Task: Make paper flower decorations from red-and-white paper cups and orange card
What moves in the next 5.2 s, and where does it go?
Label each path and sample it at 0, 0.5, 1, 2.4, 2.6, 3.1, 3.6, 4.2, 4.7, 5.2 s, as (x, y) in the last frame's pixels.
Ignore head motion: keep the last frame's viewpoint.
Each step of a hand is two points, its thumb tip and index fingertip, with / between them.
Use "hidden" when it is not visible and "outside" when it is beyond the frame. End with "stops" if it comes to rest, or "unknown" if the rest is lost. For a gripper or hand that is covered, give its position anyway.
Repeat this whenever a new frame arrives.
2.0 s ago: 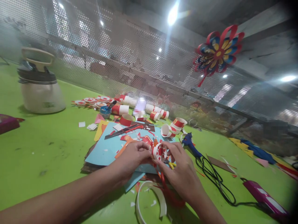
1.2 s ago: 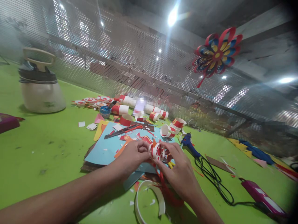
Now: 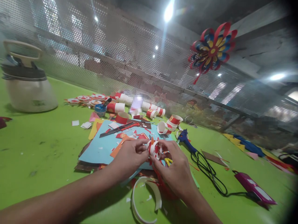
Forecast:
left hand: (151, 154)/(157, 147) (150, 153)/(156, 145) (152, 142)/(156, 149) (152, 145)/(156, 139) (152, 145)/(156, 139) (153, 146)/(158, 141) (155, 148)/(160, 140) (154, 145)/(159, 140) (152, 145)/(156, 144) (154, 146)/(157, 154)
right hand: (155, 155)/(156, 143) (154, 157)/(156, 144) (154, 159)/(155, 145) (155, 158)/(159, 144) (156, 158)/(160, 144) (155, 158)/(162, 144) (155, 159)/(165, 145) (166, 153)/(161, 143) (159, 153)/(159, 140) (153, 156)/(154, 143)

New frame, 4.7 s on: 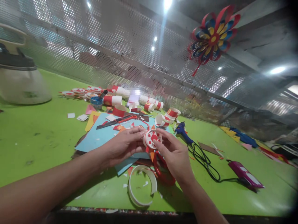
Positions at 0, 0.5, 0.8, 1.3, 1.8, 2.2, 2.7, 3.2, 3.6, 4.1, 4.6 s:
red-and-white paper cup flower with orange petals: (152, 139) (152, 144) (152, 144) (151, 144) (152, 142) (156, 144) (151, 144) (151, 146) (153, 147) (151, 149) (148, 140)
left hand: (148, 134)/(152, 133) (150, 135)/(153, 143) (151, 135)/(153, 144) (153, 139)/(152, 145) (153, 137)/(158, 139) (153, 141)/(157, 144) (159, 147)/(155, 142) (158, 152)/(155, 145) (162, 152)/(157, 150) (158, 155)/(150, 153) (153, 136)/(151, 143)
right hand: (155, 142)/(156, 130) (149, 144)/(150, 133) (149, 142)/(163, 123) (148, 145)/(159, 124) (161, 150)/(162, 128) (157, 152)/(163, 128) (153, 153)/(158, 130) (161, 146)/(162, 149) (164, 144)/(164, 151) (162, 146)/(161, 152) (158, 146)/(156, 150)

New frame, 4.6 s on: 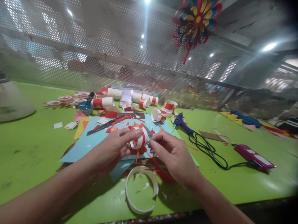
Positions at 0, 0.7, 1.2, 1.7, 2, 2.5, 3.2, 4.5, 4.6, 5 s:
red-and-white paper cup flower with orange petals: (140, 138) (138, 139) (136, 139) (136, 140) (135, 141) (139, 139) (144, 133) (149, 134) (150, 135) (152, 139)
left hand: (144, 132)/(144, 141) (142, 132)/(143, 141) (146, 134)/(140, 129) (146, 134)/(140, 131) (146, 134)/(140, 133) (142, 129)/(142, 128) (140, 125)/(146, 122) (146, 140)/(154, 127) (148, 142)/(155, 126) (149, 145)/(155, 127)
right hand: (151, 143)/(150, 148) (147, 147)/(145, 151) (146, 147)/(145, 151) (145, 147)/(145, 154) (145, 148)/(146, 155) (148, 142)/(151, 150) (157, 133)/(155, 138) (159, 140)/(156, 129) (162, 141)/(157, 126) (163, 142)/(159, 125)

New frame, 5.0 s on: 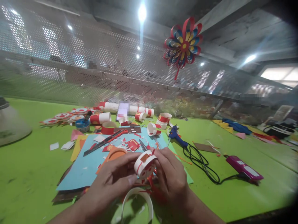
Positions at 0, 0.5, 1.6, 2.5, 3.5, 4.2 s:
red-and-white paper cup flower with orange petals: (145, 166) (146, 169) (140, 161) (138, 166) (142, 164) (142, 164)
left hand: (142, 175)/(147, 155) (142, 168)/(148, 153) (134, 154)/(140, 149) (136, 155)/(142, 162) (142, 166)/(144, 165) (143, 165)/(144, 159)
right hand: (156, 165)/(151, 151) (158, 166)/(152, 160) (149, 175)/(144, 163) (143, 171)/(141, 173) (145, 163)/(147, 165) (145, 165)/(147, 164)

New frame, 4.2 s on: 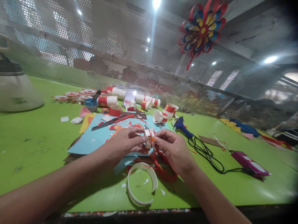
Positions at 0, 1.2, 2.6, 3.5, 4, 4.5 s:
red-and-white paper cup flower with orange petals: (150, 139) (151, 143) (151, 142) (148, 145) (150, 152) (151, 143)
left hand: (152, 138)/(152, 136) (153, 144)/(154, 134) (151, 142)/(154, 133) (148, 140)/(153, 139) (147, 139)/(149, 152) (151, 137)/(150, 141)
right hand: (154, 139)/(155, 140) (155, 136)/(159, 144) (155, 140)/(156, 145) (152, 139)/(155, 146) (154, 144)/(151, 142) (155, 139)/(157, 138)

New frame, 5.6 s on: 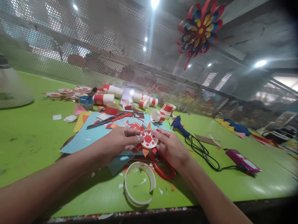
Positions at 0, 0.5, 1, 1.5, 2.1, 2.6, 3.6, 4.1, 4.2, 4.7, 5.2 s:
red-and-white paper cup flower with orange petals: (149, 139) (146, 137) (146, 135) (149, 136) (152, 140) (148, 140) (149, 139) (150, 151) (150, 153) (150, 153) (149, 146)
left hand: (147, 140)/(149, 139) (147, 138)/(147, 138) (146, 131)/(147, 136) (147, 138)/(152, 130) (149, 141)/(151, 132) (149, 137)/(147, 130) (146, 138)/(147, 138) (148, 150)/(152, 149) (150, 151)/(152, 152) (151, 152)/(153, 153) (154, 147)/(156, 146)
right hand: (153, 132)/(154, 136) (152, 134)/(150, 139) (150, 134)/(148, 137) (153, 136)/(149, 131) (155, 132)/(155, 135) (155, 133)/(153, 137) (156, 136)/(153, 133) (154, 138)/(153, 141) (155, 137)/(156, 142) (155, 136)/(155, 143) (167, 127)/(158, 130)

